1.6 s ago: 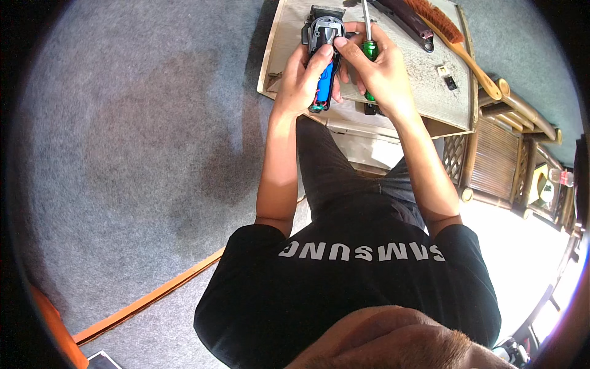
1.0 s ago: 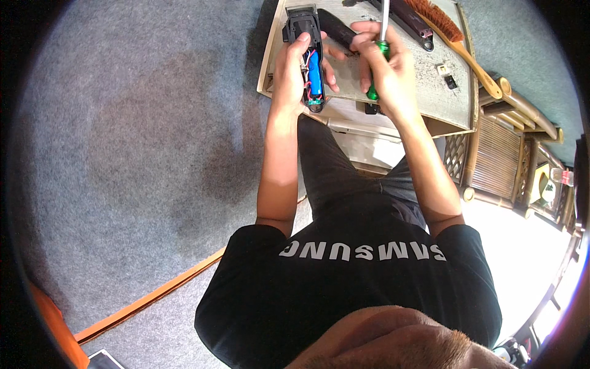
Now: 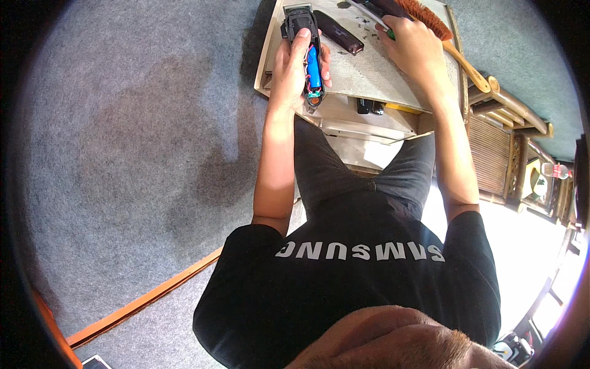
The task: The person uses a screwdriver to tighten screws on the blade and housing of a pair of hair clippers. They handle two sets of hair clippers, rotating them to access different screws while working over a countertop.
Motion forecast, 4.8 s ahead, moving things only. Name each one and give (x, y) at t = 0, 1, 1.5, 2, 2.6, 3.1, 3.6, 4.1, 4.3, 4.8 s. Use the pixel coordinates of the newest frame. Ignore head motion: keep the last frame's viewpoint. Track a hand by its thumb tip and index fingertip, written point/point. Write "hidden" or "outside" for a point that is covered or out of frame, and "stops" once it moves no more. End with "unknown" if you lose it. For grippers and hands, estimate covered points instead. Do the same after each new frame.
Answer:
opened black hair clipper with blue battery: (309, 54) (318, 56) (316, 58) (315, 59) (318, 58) (318, 59) (319, 59) (321, 57) stops
green-handled screwdriver: (390, 33) (384, 16) (358, 28) (353, 37) (355, 35) (361, 37) (366, 35) (403, 58) stops
left hand: (302, 31)/(322, 35) (316, 36)/(335, 40) (315, 34)/(333, 68) (314, 36)/(334, 59) (317, 37)/(335, 56) (317, 36)/(335, 60) (321, 39)/(336, 46) (323, 38)/(327, 49) (328, 40)/(327, 42) (330, 40)/(330, 49)
right hand: (383, 32)/(384, 25) (371, 16)/(378, 10) (329, 28)/(333, 26) (328, 31)/(332, 28) (332, 34)/(335, 27) (335, 34)/(337, 29) (340, 33)/(346, 30) (399, 68)/(392, 44) (408, 71)/(399, 53) (409, 68)/(400, 49)

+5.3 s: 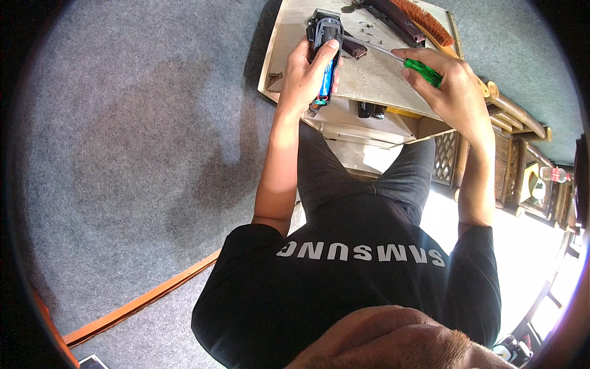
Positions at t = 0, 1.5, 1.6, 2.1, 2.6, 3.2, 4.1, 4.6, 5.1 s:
green-handled screwdriver: (408, 63) (407, 40) (404, 36) (399, 34) (393, 30) (399, 35) (392, 34) (395, 31) (397, 33)
right hand: (412, 72)/(401, 56) (426, 46)/(422, 18) (431, 45)/(424, 17) (420, 43)/(426, 28) (410, 31)/(428, 29) (410, 29)/(430, 16) (407, 36)/(423, 11) (409, 29)/(426, 14) (399, 32)/(419, 15)

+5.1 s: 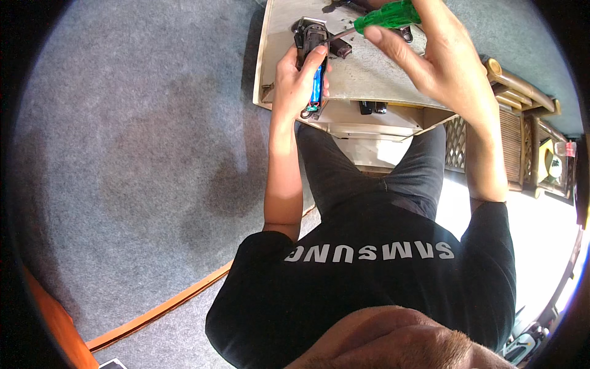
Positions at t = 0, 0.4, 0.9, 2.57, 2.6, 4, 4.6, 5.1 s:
opened black hair clipper with blue battery: (317, 64) (317, 64) (317, 64) (316, 65) (317, 65) (316, 67) (297, 66) (296, 66)
green-handled screwdriver: (362, 26) (359, 26) (360, 25) (367, 30) (368, 29) (369, 31) (385, 42) (376, 30)
left hand: (325, 48)/(322, 55) (324, 49)/(323, 55) (323, 49)/(323, 56) (326, 50)/(326, 55) (326, 50)/(326, 55) (325, 52)/(324, 58) (284, 43)/(305, 42) (280, 42)/(303, 42)
right hand: (364, 25)/(380, 1) (369, 31)/(386, 4) (373, 19)/outside (387, 38)/(408, 5) (390, 38)/(410, 6) (394, 39)/(411, 2) (397, 60)/(397, 53) (369, 36)/(374, 23)

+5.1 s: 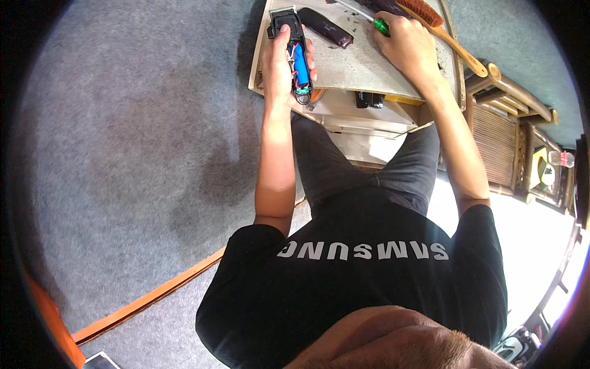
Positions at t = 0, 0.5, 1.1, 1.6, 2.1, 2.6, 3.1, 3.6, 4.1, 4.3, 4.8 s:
opened black hair clipper with blue battery: (296, 54) (298, 54) (302, 54) (312, 55) stops
green-handled screwdriver: (380, 25) (376, 23) (380, 20) (347, 30) (343, 32) (343, 33) (372, 39) (394, 54) stops
left hand: (283, 28)/(305, 31) (267, 28)/(306, 35) (278, 29)/(315, 32) (311, 43)/(318, 44) (310, 44)/(314, 45) (318, 48)/(316, 45) (323, 45)/(322, 51) stops
right hand: (372, 29)/(378, 18) (369, 30)/(378, 21) (374, 26)/(386, 23) (323, 39)/(333, 50) (322, 40)/(335, 50) (319, 40)/(332, 43) (379, 46)/(373, 29) (403, 65)/(391, 49) (402, 66)/(389, 47) stops

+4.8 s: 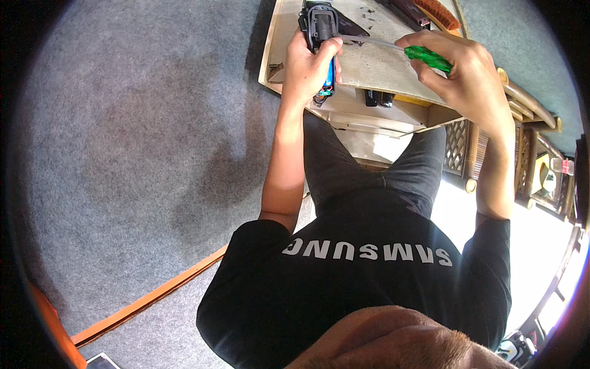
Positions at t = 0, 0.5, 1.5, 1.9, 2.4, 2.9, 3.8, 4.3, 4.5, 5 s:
green-handled screwdriver: (411, 52) (410, 51) (391, 23) (380, 22) (383, 19) (380, 32) (394, 37) (395, 46) (397, 45) (391, 46)
right hand: (422, 64)/(407, 45) (423, 61)/(407, 44) (423, 29)/(427, 7) (412, 58)/(419, 25) (401, 34)/(403, 10) (393, 52)/(391, 33) (410, 18)/(436, 9) (412, 58)/(429, 39) (416, 52)/(439, 27) (405, 66)/(424, 34)

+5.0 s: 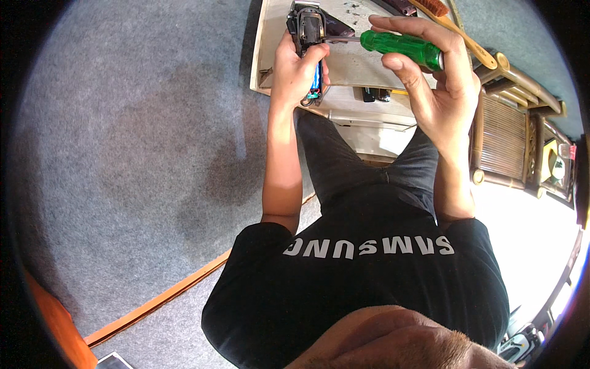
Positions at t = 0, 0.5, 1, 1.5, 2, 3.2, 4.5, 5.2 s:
green-handled screwdriver: (369, 40) (372, 38) (408, 22) outside (349, 5) (323, 21) (329, 20) hidden
left hand: (325, 46)/(324, 47) (326, 45)/(324, 46) (326, 42)/(326, 45) (311, 34)/(316, 33) (298, 29)/(315, 32) (292, 37)/(319, 38) (302, 28)/(321, 32) (287, 26)/(324, 31)
right hand: (386, 59)/(402, 23) (388, 51)/(414, 25) (447, 29)/(464, 4) (359, 3)/outside (357, 7)/(363, 6) (326, 29)/(325, 17) (325, 28)/(328, 16) outside

